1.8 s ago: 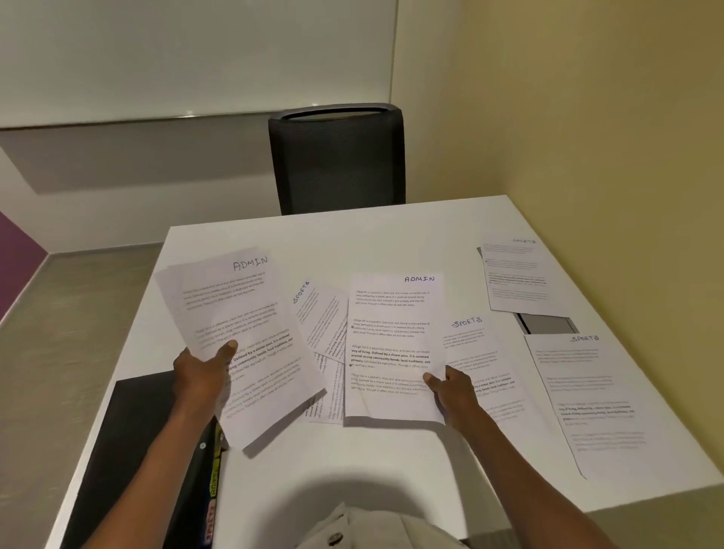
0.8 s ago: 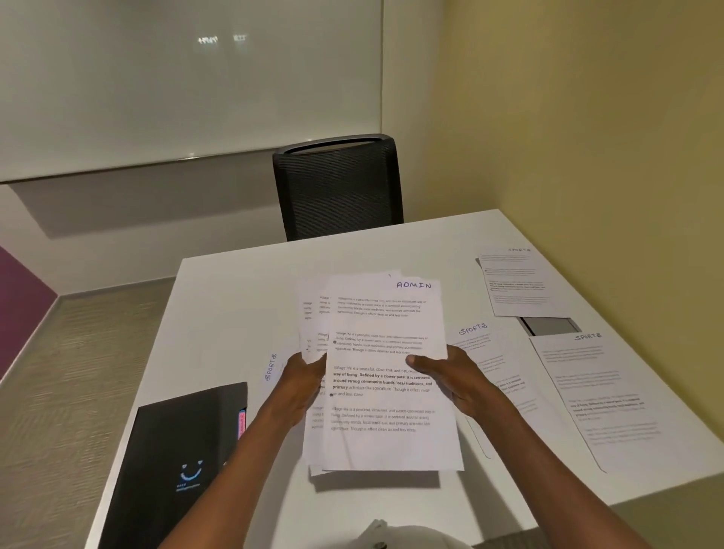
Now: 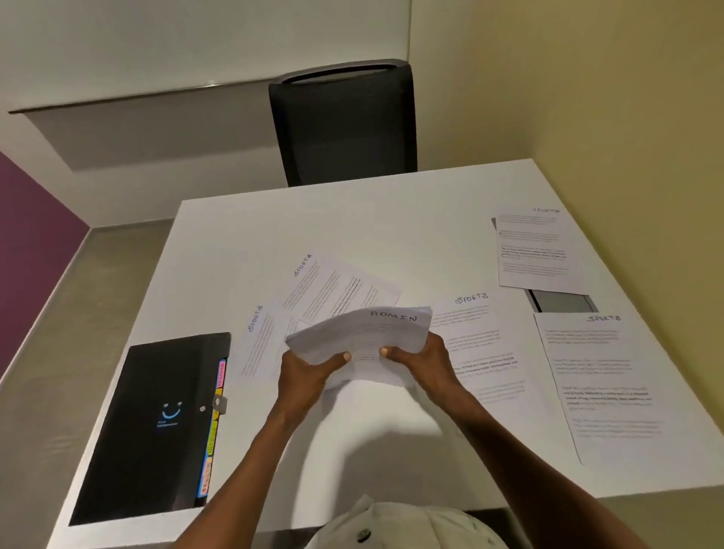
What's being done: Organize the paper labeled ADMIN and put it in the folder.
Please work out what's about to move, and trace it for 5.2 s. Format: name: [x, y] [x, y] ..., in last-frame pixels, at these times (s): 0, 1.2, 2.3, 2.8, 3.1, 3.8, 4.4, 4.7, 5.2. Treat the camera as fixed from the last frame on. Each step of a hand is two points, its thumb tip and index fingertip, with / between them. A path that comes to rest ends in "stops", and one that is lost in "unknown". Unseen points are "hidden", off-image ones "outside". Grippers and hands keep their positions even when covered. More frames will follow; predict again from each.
stack of ADMIN papers: [360, 343] [375, 339] [383, 313] [381, 310] [388, 307] [384, 332] [312, 345] [317, 353] [304, 378]
left hand: [349, 356]/[326, 336] [351, 342]/[335, 329] [363, 313]/[359, 301] [363, 313]/[362, 303] [370, 309]/[364, 296] [372, 346]/[352, 335] [271, 339]/[277, 342] [158, 409]/[152, 405] [219, 412]/[177, 391]
right hand: [381, 353]/[391, 329] [400, 344]/[408, 327] [408, 317]/[412, 296] [415, 313]/[417, 297] [421, 308]/[423, 287] [414, 350]/[420, 330] [340, 334]/[347, 316] [339, 357]/[348, 344] [326, 383]/[334, 369]

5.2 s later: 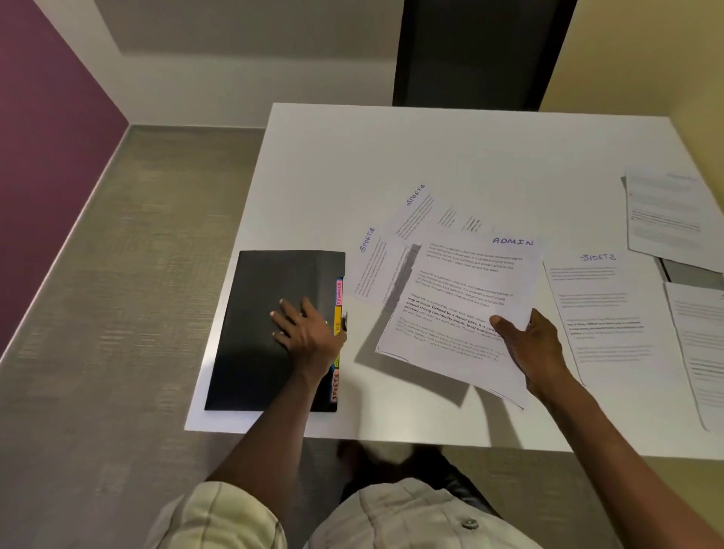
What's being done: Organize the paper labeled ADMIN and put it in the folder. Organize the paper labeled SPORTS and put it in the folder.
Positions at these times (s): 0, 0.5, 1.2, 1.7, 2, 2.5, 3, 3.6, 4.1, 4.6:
stack of ADMIN papers: [464, 310] [456, 306] [426, 268] [316, 277] [297, 282] [280, 293] [286, 309] hidden hidden hidden
black folder with colored tabs: [279, 328] [280, 329] [273, 320] [267, 307] [267, 315] [283, 311] [288, 314] [277, 324] stops
left hand: [347, 330]/[302, 303] [343, 321]/[321, 322] [312, 296]/[287, 258] [277, 271]/[248, 237] [267, 272]/[239, 239] [267, 276]/[239, 237] [276, 287]/[257, 244] [333, 313]/[327, 302] [338, 287]/[337, 279] [395, 291]/[393, 280]
right hand: [495, 318]/[500, 306] [488, 309]/[494, 301] [464, 276]/[474, 269] [342, 260]/[344, 256] [314, 262]/[318, 254] [283, 297]/[292, 277] [292, 315]/[303, 309] [421, 337]/[421, 345] [481, 352]/[475, 360] [519, 335]/[511, 341]

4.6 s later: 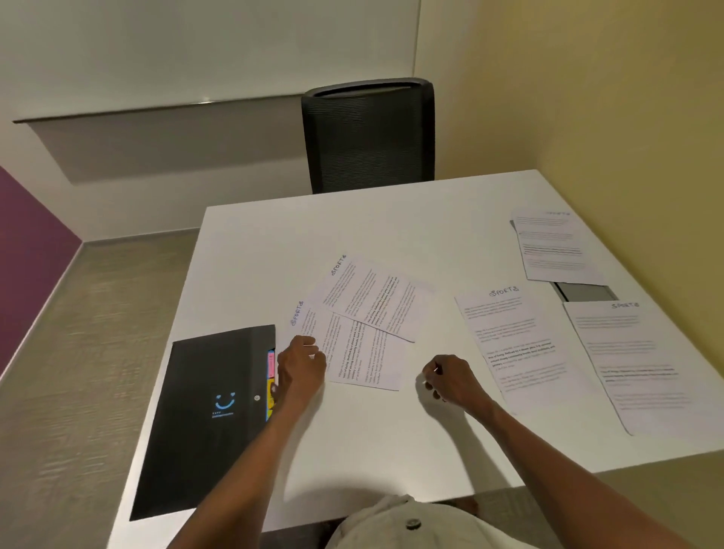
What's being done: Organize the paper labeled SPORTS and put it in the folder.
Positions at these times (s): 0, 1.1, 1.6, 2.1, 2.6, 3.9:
SPORTS paper sheet: [348, 350] [348, 350] [344, 342] [363, 354] [350, 347] [420, 268]
SPORTS paper sheet: [373, 297] [373, 297] [373, 297] [377, 302] [414, 263] [470, 258]
left hand: [314, 356]/[312, 346] [355, 353]/[336, 367] [353, 339]/[313, 364] [363, 362]/[322, 358] [334, 353]/[323, 351] [446, 264]/[434, 252]
right hand: [435, 375]/[429, 383] [462, 332]/[461, 339] [429, 291]/[434, 284] [405, 300]/[423, 275] [440, 272]/[441, 265] [525, 254]/[522, 256]

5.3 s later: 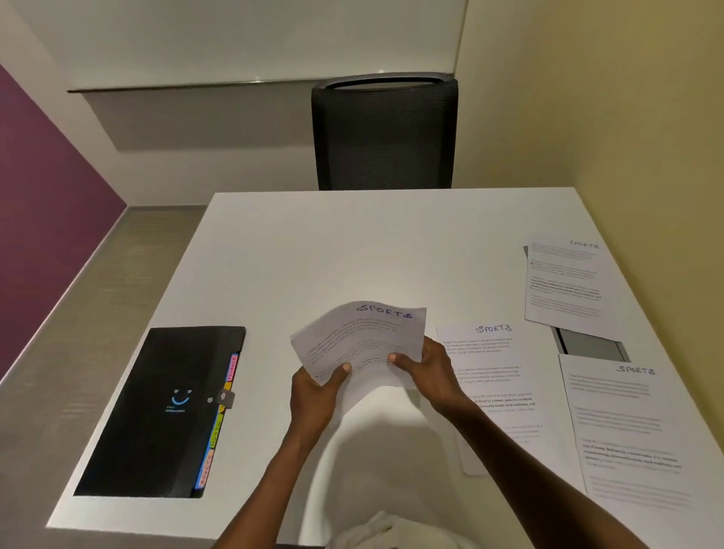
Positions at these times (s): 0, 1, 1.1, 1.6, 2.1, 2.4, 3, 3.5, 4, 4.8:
SPORTS paper sheet: [362, 351] [392, 347] [394, 347] [380, 350] [369, 363] [361, 361] [409, 382] hidden hidden hidden
SPORTS paper sheet: [493, 393] [493, 393] [493, 393] [493, 393] [485, 397] [517, 354] [473, 366] [504, 395] [501, 339] [494, 368]
left hand: [346, 367]/[338, 356] [370, 343]/[373, 335] [373, 349]/[376, 341] [365, 362]/[364, 354] [355, 375]/[351, 366] [350, 371]/[341, 361] [449, 392]/[445, 377] [479, 377]/[484, 386] [473, 349]/[473, 340] [460, 386]/[462, 390]
right hand: [393, 356]/[394, 337] [442, 373]/[459, 389] [465, 401]/[482, 411] [504, 432]/[553, 426] [534, 417]/[541, 410] [557, 374]/[562, 375] [542, 378]/[540, 371] [545, 380]/[542, 356] [560, 351]/[572, 329] [535, 392]/[537, 374]

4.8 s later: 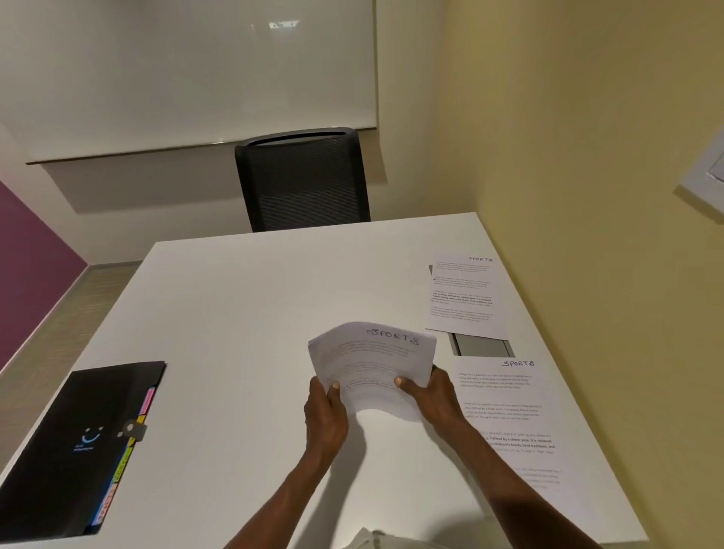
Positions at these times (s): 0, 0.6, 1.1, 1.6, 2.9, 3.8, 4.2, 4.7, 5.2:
SPORTS paper sheet: [373, 368] [384, 350] [379, 338] [381, 374] [322, 368] hidden hidden hidden hidden
SPORTS paper sheet: [508, 430] [508, 430] [508, 430] [508, 430] [497, 384] [345, 347] [346, 315] [362, 346] [370, 336]
left hand: [331, 384]/[335, 388] [339, 364]/[342, 377] [336, 351]/[345, 352] [351, 361]/[356, 356] [297, 361]/[296, 357] [280, 308]/[310, 327] [316, 324]/[314, 313] [343, 350]/[335, 339] [352, 334]/[349, 331]
right hand: [397, 382]/[404, 367] [410, 368]/[416, 355] [411, 346]/[414, 333] [428, 372]/[433, 372] [528, 401]/[539, 405] [360, 340]/[368, 323] [368, 325]/[379, 308] [381, 349]/[386, 334] [395, 342]/[399, 328]

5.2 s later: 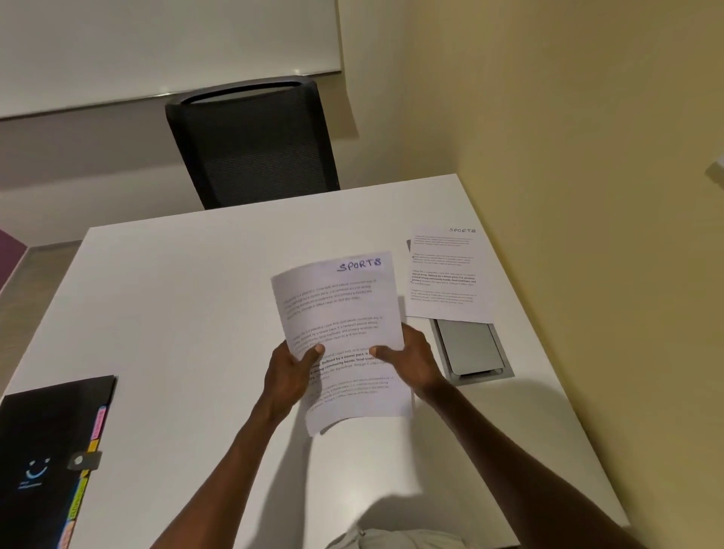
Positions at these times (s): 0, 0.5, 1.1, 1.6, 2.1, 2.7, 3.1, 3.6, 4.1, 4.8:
SPORTS paper sheet: [344, 340] [352, 326] [336, 311] [311, 334] [233, 351] hidden hidden hidden hidden hidden
SPORTS paper sheet: [446, 274] [446, 274] [449, 268] [437, 266] [313, 339] [269, 405] [237, 364] [255, 408] [252, 401] [244, 377]
left hand: [322, 345]/[319, 339] [330, 331]/[328, 329] [319, 315]/[315, 312] [283, 328]/[281, 328] [249, 340]/[252, 335] [210, 364]/[240, 368] [212, 372]/[219, 356] [246, 415]/[234, 394] [240, 399]/[236, 389] [233, 390]/[223, 371]
right hand: [371, 351]/[376, 332] [461, 297]/[491, 301] [462, 298]/[490, 294] [476, 305]/[482, 304] [379, 354]/[387, 355] [302, 393]/[313, 367] [277, 368]/[290, 345] [280, 410]/[296, 383] [284, 403]/[295, 383] [282, 384]/[293, 364]

